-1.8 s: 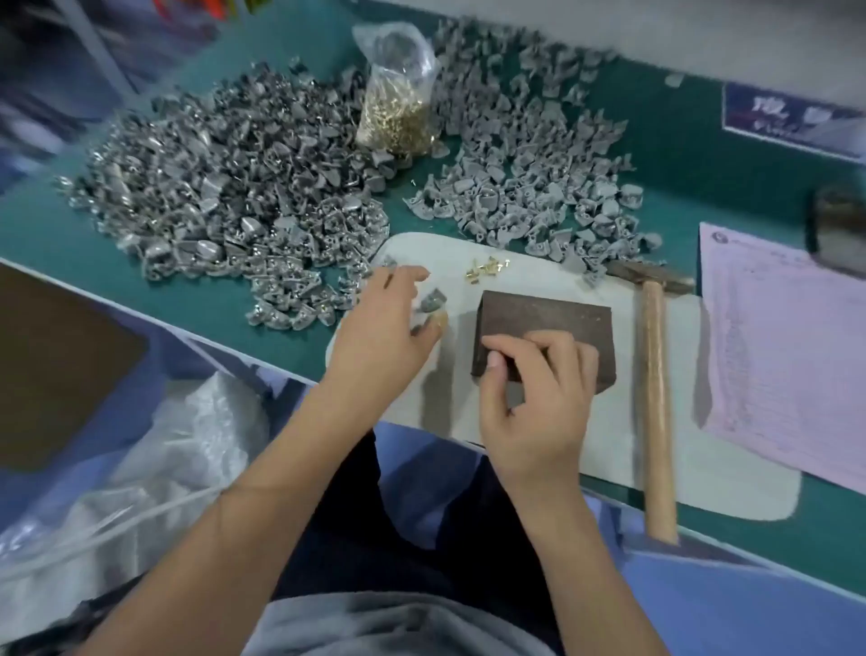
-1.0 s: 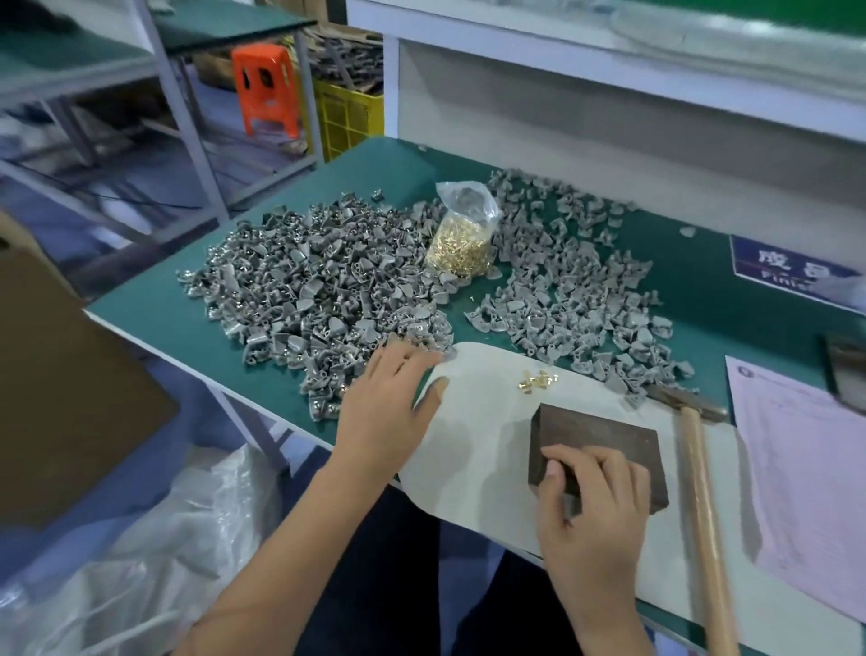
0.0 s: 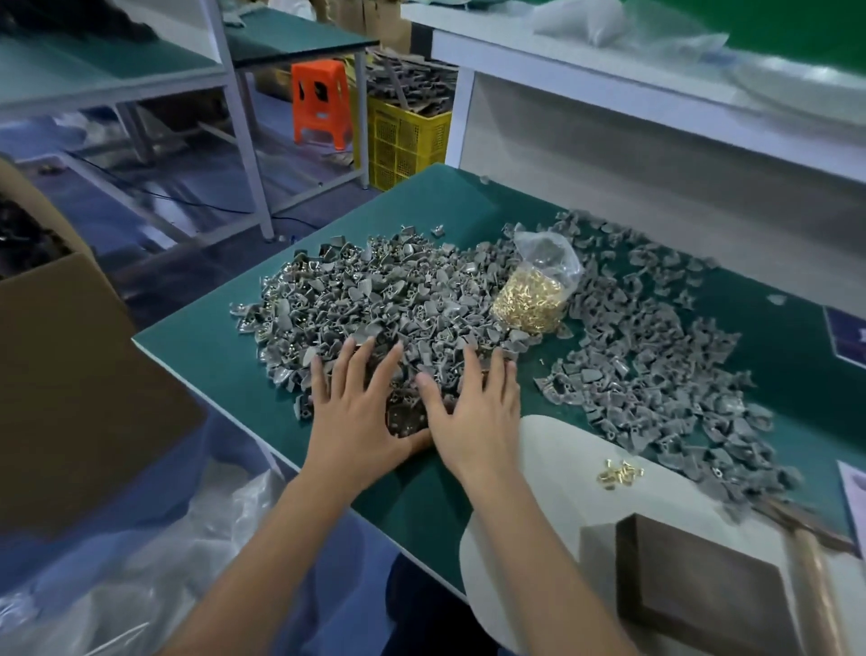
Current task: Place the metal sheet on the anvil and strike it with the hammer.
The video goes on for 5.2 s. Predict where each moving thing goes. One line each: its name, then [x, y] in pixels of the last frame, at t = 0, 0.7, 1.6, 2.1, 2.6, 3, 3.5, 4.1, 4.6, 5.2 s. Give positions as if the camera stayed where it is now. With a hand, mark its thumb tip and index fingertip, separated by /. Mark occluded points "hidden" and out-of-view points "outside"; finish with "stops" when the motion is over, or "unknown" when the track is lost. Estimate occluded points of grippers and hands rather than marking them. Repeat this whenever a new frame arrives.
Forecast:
pile of riveted grey metal pieces: [379, 311] [434, 360] stops
small grey metal piece: hidden hidden hidden hidden hidden hidden hidden hidden [572, 472] [714, 580]
left hand: [437, 423]/[399, 344] [595, 438]/[601, 421] [611, 391]/[589, 351] [582, 400]/[566, 360] [592, 429]/[593, 404] [593, 434]/[597, 433] [591, 432]/[588, 422] [585, 440]/[605, 410] [580, 478]/[579, 473] [723, 588]/[725, 577]
right hand: [425, 372]/[471, 338] [682, 497]/[675, 493] [690, 510]/[671, 517] [683, 509]/[668, 519] [686, 510]/[670, 527] [689, 511]/[674, 531] [688, 509]/[668, 524] [659, 478]/[648, 465] [656, 474]/[645, 477] [778, 581]/[776, 581]

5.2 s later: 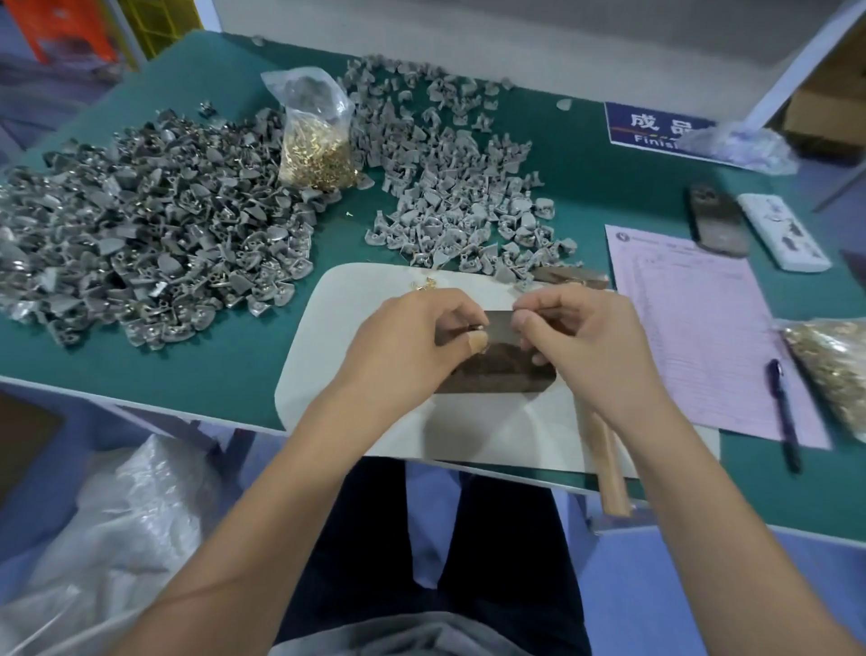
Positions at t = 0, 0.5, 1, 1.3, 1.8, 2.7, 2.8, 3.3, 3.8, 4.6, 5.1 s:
wooden-handled hammer: [590, 385] [590, 385] [590, 385] [590, 385] [590, 385] [623, 342] [614, 361] [595, 412] [601, 411] [632, 395] [611, 405]
small grey metal piece: [476, 331] [489, 357] [487, 358] [484, 353] [486, 356] [492, 355] [491, 355] [488, 359] [490, 357] [489, 356] [430, 337]
left hand: [483, 334]/[483, 325] [483, 351]/[484, 341] [485, 354]/[481, 343] [481, 354]/[479, 345] [484, 352]/[483, 346] [484, 356]/[479, 351] [479, 355]/[479, 347] [481, 356]/[479, 351] [484, 354]/[479, 349] [481, 353]/[481, 348] [420, 337]/[423, 332]
right hand: [519, 312]/[512, 310] [507, 344]/[495, 342] [495, 350]/[490, 355] [491, 343]/[486, 353] [499, 352]/[486, 356] [599, 320]/[584, 320] [588, 347]/[572, 343] [577, 393]/[554, 366] [590, 384]/[560, 374] [603, 363]/[599, 319] [441, 337]/[437, 335]

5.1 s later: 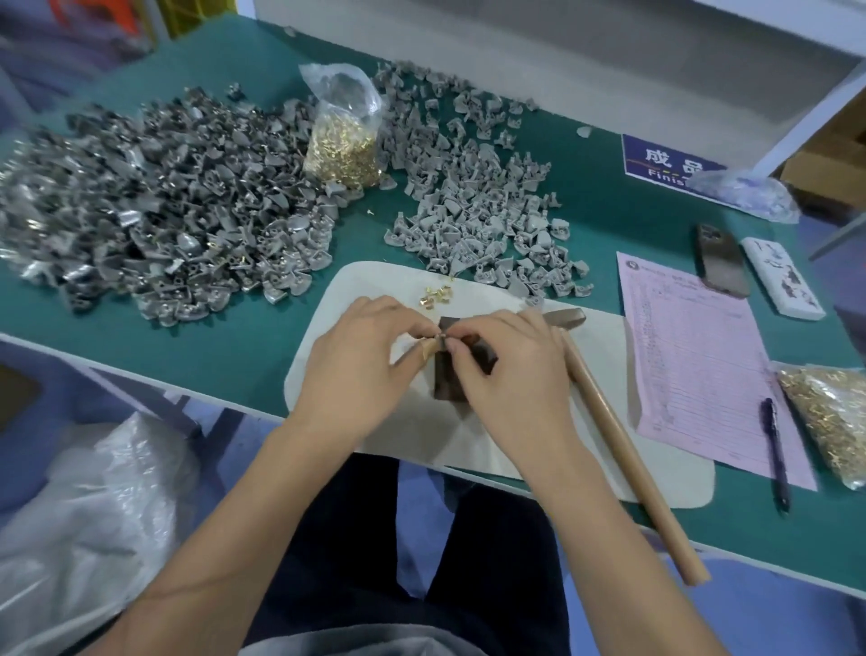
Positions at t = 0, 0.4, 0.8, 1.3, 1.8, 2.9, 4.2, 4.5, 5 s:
small grey metal piece: [441, 341] [281, 334] [294, 319] [259, 320] stops
small grey metal piece: hidden hidden hidden hidden hidden [456, 264] [490, 314] [495, 350] [490, 355]
left hand: [433, 340]/[437, 335] [262, 344]/[262, 321] [281, 326]/[283, 319] [429, 301]/[424, 286] [439, 282]/[438, 288] [463, 267]/[459, 248] [479, 312]/[491, 318] [500, 342]/[491, 351] [478, 354]/[489, 346]
right hand: [454, 341]/[450, 339] [287, 323]/[284, 322] [299, 301]/[291, 302] [493, 300]/[483, 305] [492, 296]/[482, 298] [507, 285]/[505, 292] [537, 298]/[531, 288] [541, 343]/[537, 347] [504, 347]/[507, 347]

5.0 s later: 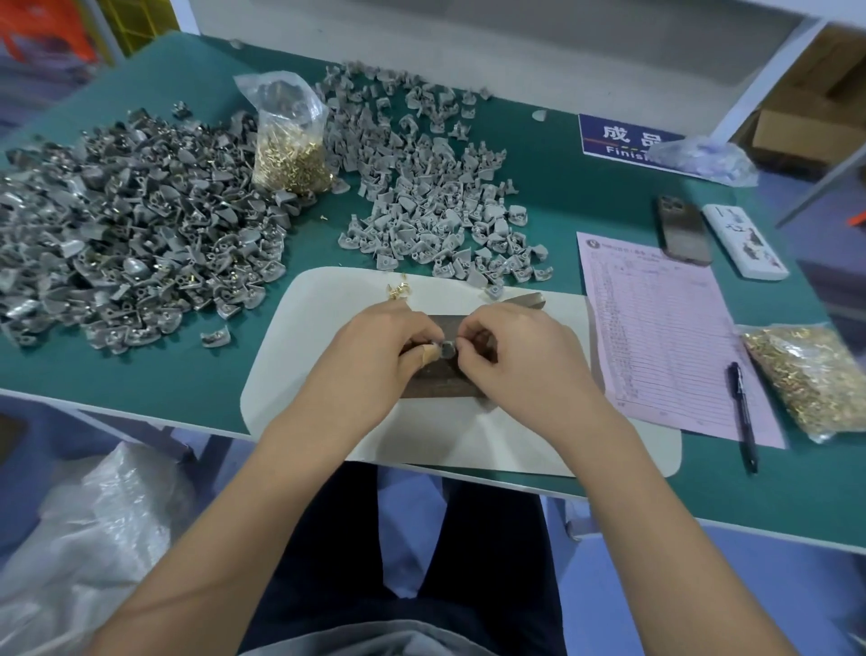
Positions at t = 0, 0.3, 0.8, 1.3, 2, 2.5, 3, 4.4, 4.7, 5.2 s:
wooden-handled hammer: [575, 406] [575, 406] [575, 406] [575, 406] [575, 406] [565, 378] [545, 396] [534, 395] stops
left hand: [434, 350]/[445, 341] [436, 350]/[443, 340] [431, 352]/[441, 350] [429, 349]/[435, 346] [435, 349]/[437, 346] [431, 345]/[432, 346] [435, 337]/[432, 336] [432, 335]/[429, 331] stops
right hand: [460, 340]/[462, 340] [452, 340]/[456, 342] [445, 342]/[448, 343] [447, 348]/[447, 348] [533, 337]/[546, 322] [541, 333]/[517, 330] [512, 360]/[489, 326] [505, 357]/[490, 318] [515, 357]/[501, 316] [512, 353]/[500, 312]

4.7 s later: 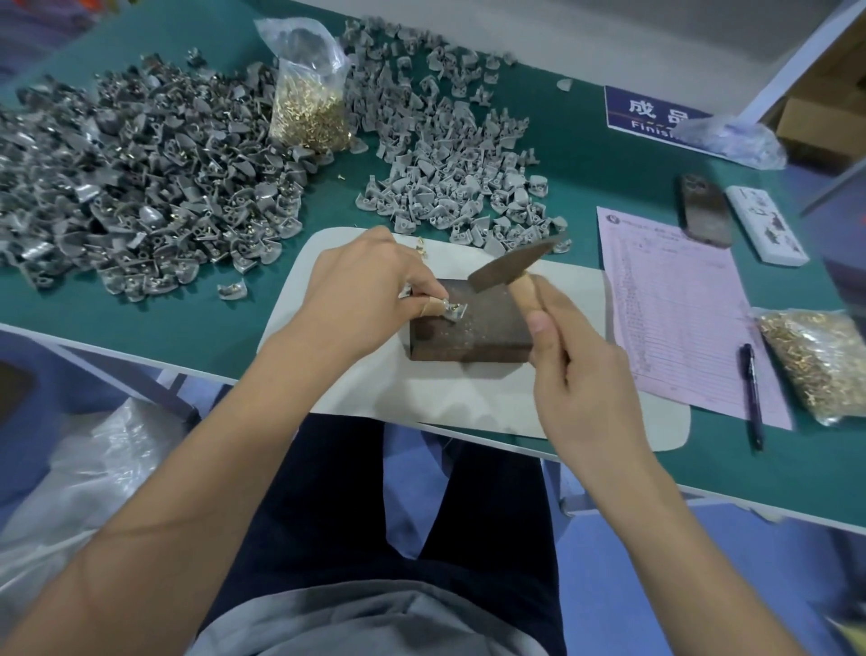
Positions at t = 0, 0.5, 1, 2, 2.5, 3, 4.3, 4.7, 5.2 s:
wooden-handled hammer: [558, 352] [556, 354] [624, 394] [588, 382] stops
small grey metal piece: [455, 311] [452, 310] [452, 308] [245, 319] [239, 311] stops
small grey metal piece: hidden hidden hidden hidden hidden [405, 280] [470, 319] stops
left hand: [452, 299]/[447, 294] [451, 301]/[446, 292] [447, 295]/[441, 296] [226, 324]/[226, 311] [344, 293]/[347, 291] [399, 275]/[412, 269] [468, 310]/[470, 305] stops
right hand: [537, 318]/[523, 278] [534, 314]/[523, 274] [586, 318]/[586, 304] [245, 304]/[240, 307] [394, 244]/[386, 249] [466, 244]/[457, 248] [482, 319]/[473, 313] [472, 310]/[466, 308] [472, 301]/[469, 304]

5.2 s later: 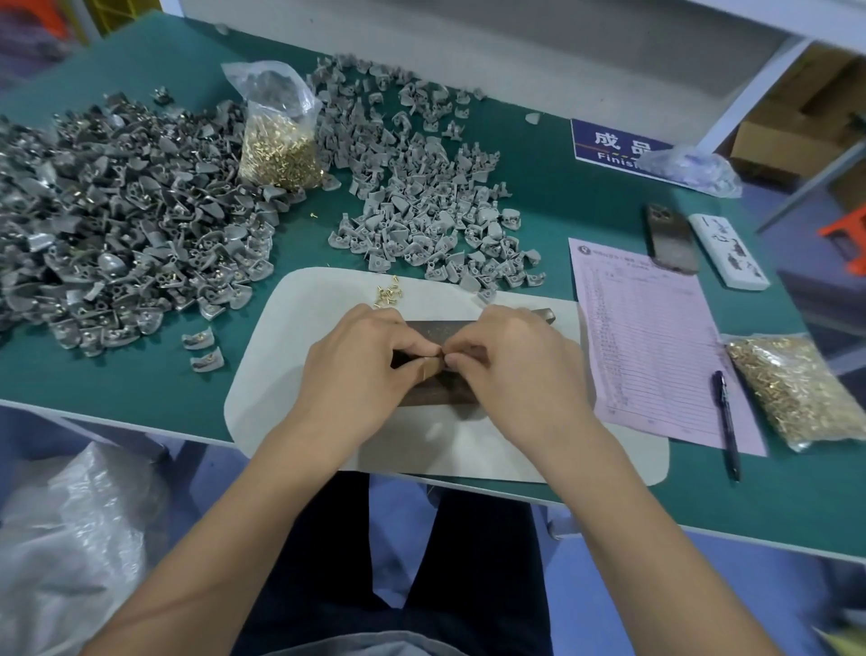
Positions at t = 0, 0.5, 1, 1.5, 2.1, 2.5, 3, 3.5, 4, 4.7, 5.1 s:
wooden-handled hammer: [568, 426] [568, 426] [578, 425] [585, 405] [567, 403] [554, 410] [559, 409] [613, 426] [566, 420] stops
small grey metal piece: [444, 361] [447, 360] [450, 358] [452, 361] [452, 362] [452, 362] [449, 362] [451, 362] [358, 367] [210, 374] [202, 373]
left hand: [446, 355]/[442, 351] [447, 357]/[444, 351] [440, 357]/[437, 354] [444, 357]/[440, 355] [443, 358]/[443, 355] [445, 356]/[441, 353] [442, 357]/[441, 354] [442, 357]/[440, 355] [349, 375]/[350, 369] [209, 382]/[211, 378] [366, 281]/[371, 276]
right hand: [448, 346]/[446, 347] [455, 355]/[446, 356] [534, 358]/[557, 349] [568, 357]/[539, 376] [542, 347]/[523, 367] [529, 365]/[513, 387] [529, 362]/[520, 392] [574, 375]/[573, 346] [366, 364]/[361, 366] [237, 347]/[240, 352] [435, 300]/[433, 307]

